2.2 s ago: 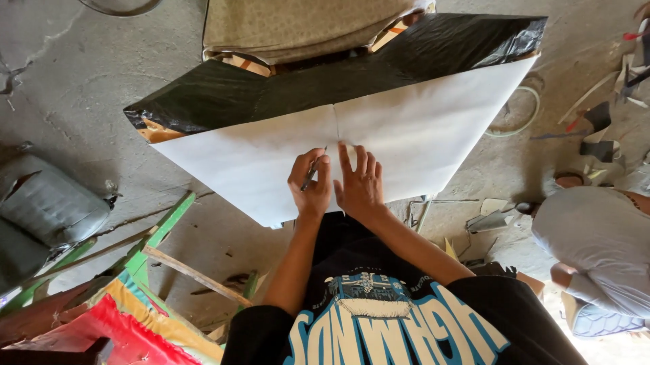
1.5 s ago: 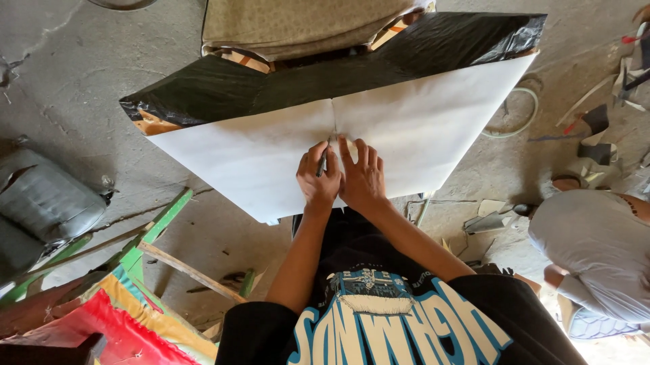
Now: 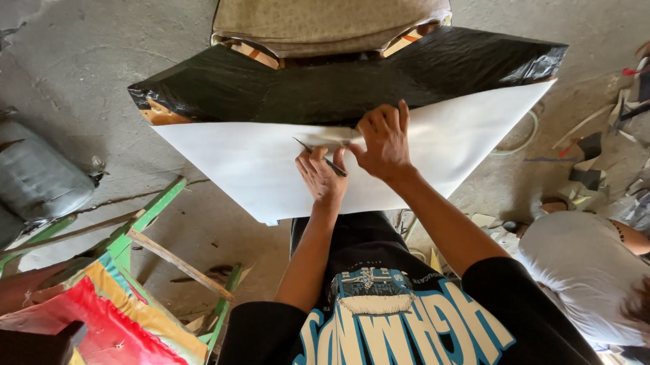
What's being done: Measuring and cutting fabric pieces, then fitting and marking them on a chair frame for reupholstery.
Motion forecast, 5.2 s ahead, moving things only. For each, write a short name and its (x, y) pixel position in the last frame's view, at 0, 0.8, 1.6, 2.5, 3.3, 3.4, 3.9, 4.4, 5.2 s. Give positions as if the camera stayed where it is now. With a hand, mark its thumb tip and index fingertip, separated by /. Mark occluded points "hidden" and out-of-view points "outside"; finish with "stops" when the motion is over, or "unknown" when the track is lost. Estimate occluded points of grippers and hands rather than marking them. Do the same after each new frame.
white fabric sheet with grey reverse: (347, 162) (343, 161) (323, 163) (303, 172) (290, 176) (295, 174) (305, 164) (314, 166) (310, 166)
black and silver pen: (323, 159) (321, 158) (192, 184) (144, 148) (200, 248) (195, 239) (178, 192) (203, 173) (201, 179)
left hand: (344, 150)/(326, 149) (344, 151)/(325, 150) (204, 172)/(187, 169) (157, 142)/(141, 138) (201, 248)/(216, 237) (195, 237)/(207, 228) (177, 183)/(180, 171) (209, 158)/(212, 157) (203, 161)/(208, 162)
right hand: (348, 147)/(362, 131) (349, 146)/(352, 106) (273, 181)/(253, 161) (259, 187)/(240, 161) (264, 194)/(262, 170) (272, 191)/(266, 167) (256, 188)/(239, 154) stops

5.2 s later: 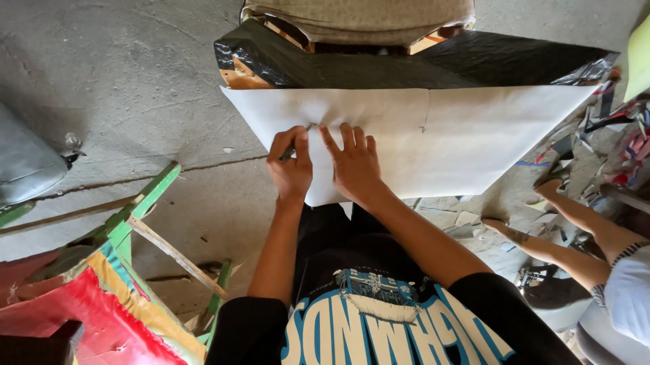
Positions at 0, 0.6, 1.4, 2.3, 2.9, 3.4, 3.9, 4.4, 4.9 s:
white fabric sheet with grey reverse: (401, 142) (400, 134) (425, 141) (411, 135) stops
black and silver pen: (292, 148) (304, 134) (303, 143) (314, 171) (337, 155) (335, 156) (324, 156) (315, 154) (297, 166)
left hand: (299, 128)/(303, 129) (323, 133)/(307, 139) (313, 147)/(307, 148) (305, 155)/(321, 153) (338, 143)/(337, 137) (337, 142)/(336, 137) (326, 142)/(325, 137) (317, 142)/(317, 136) (290, 147)/(286, 138)
right hand: (337, 161)/(322, 128) (341, 126)/(335, 88) (350, 148)/(342, 137) (358, 148)/(339, 126) (359, 150)/(343, 128) (359, 153)/(344, 130) (358, 154)/(342, 130) (357, 154)/(339, 131) (352, 156)/(339, 129)

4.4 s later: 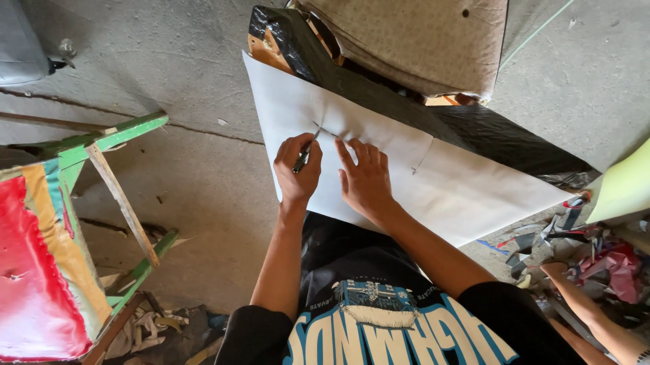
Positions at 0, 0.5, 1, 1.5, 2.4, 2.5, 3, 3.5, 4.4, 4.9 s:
white fabric sheet with grey reverse: (398, 174) (396, 173) (390, 174) (384, 175) (389, 174) stops
black and silver pen: (305, 153) (283, 157) (231, 79) (238, 123) (234, 99) (234, 96) (240, 94) (239, 93) (241, 100) (251, 108)
left hand: (311, 143)/(313, 137) (283, 136)/(283, 126) (250, 75)/(231, 55) (255, 120)/(251, 113) (242, 91)/(244, 85) (243, 88)/(246, 81) (246, 87)/(249, 79) (245, 86)/(247, 76) (253, 89)/(254, 83) (262, 99)/(265, 94)
right hand: (344, 171)/(336, 142) (338, 171)/(336, 140) (289, 150)/(281, 114) (283, 149)/(281, 110) (275, 148)/(277, 95) (275, 148)/(279, 95) (275, 148)/(278, 94) (272, 148)/(279, 94) (264, 145)/(278, 95) (264, 148)/(278, 103)

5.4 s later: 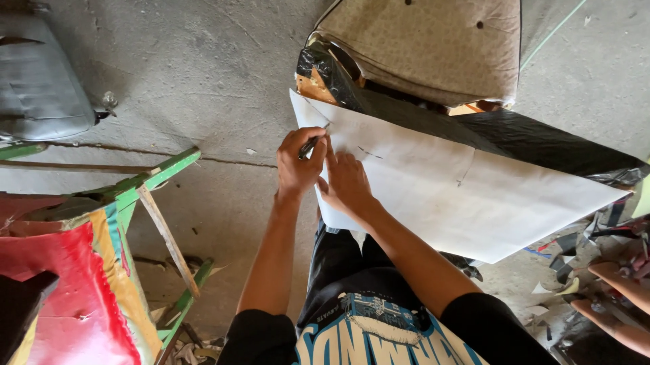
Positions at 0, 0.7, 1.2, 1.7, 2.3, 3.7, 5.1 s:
black and silver pen: (311, 144) (317, 152) (321, 155) (328, 160) (312, 166) (346, 286) (344, 347)
left hand: (320, 139)/(326, 132) (327, 147)/(333, 140) (331, 149)/(336, 144) (337, 154)/(343, 151) (327, 156)/(331, 145) (355, 282)/(348, 273) (352, 351)/(354, 348)
right hand: (316, 181)/(327, 146) (320, 180)/(327, 158) (321, 176)/(324, 162) (317, 170)/(320, 156) (320, 181)/(323, 160) (527, 247)/(531, 235) (479, 141)/(503, 100)

